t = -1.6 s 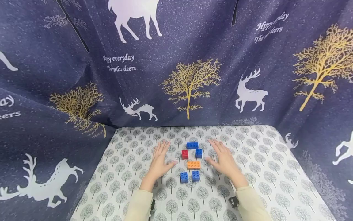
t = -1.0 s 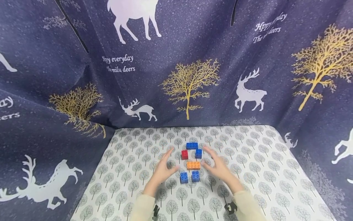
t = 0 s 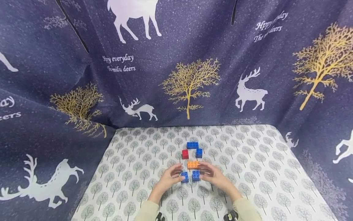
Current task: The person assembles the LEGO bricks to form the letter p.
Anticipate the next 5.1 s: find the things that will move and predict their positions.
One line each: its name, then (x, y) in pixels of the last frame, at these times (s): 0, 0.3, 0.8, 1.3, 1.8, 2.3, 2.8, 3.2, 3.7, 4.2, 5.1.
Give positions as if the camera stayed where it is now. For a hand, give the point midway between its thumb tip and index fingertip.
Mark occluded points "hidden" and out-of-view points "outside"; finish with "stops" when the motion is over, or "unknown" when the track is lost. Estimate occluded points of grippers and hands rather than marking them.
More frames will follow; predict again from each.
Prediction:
small blue square brick: (185, 177) (185, 177) (185, 177) (185, 177) (185, 177) (184, 177) (184, 176) (184, 176) (183, 173) (184, 168) (190, 170)

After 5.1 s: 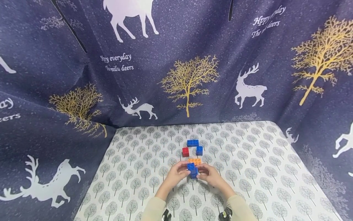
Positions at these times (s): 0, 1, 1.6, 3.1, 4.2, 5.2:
right hand: (196, 173) (196, 173) (196, 173) (196, 173) (202, 162) (195, 161)

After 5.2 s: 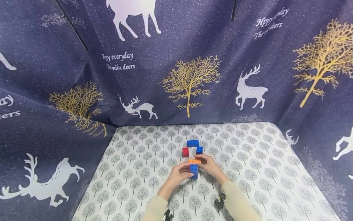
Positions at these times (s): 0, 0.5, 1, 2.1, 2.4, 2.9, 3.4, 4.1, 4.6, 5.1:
long orange brick: (194, 161) (195, 162) (195, 161) (202, 159) (202, 158) (202, 160) (201, 163) (198, 165) stops
right hand: (195, 162) (195, 163) (195, 163) (202, 160) (203, 159) (202, 161) (201, 163) (198, 166) (196, 167) (196, 169)

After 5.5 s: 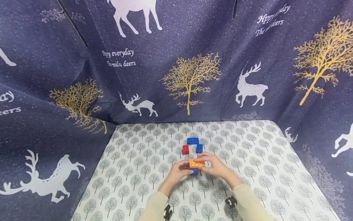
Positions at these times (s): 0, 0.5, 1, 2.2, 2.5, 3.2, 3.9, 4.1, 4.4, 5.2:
right hand: (196, 165) (195, 164) (194, 164) (195, 164) (194, 164) (195, 163) (196, 149) (193, 147) (190, 145) (183, 146)

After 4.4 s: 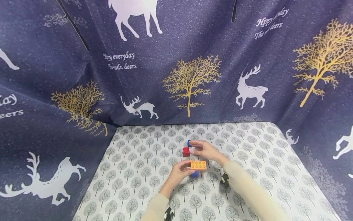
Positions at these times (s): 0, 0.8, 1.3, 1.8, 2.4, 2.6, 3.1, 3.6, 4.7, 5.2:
small red square brick: (186, 152) (186, 152) (186, 151) (186, 151) (186, 150) (187, 149) (188, 148) (191, 147) (196, 159) (195, 161)
right hand: (191, 147) (183, 148) (184, 150) (184, 150) (184, 149) (185, 148) (187, 146) (190, 146) (194, 159) (194, 161)

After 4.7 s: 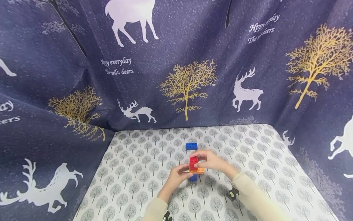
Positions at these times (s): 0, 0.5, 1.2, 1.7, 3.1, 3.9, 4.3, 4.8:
right hand: (192, 162) (192, 164) (191, 164) (191, 165) (195, 164) (198, 162) (204, 151) (200, 150)

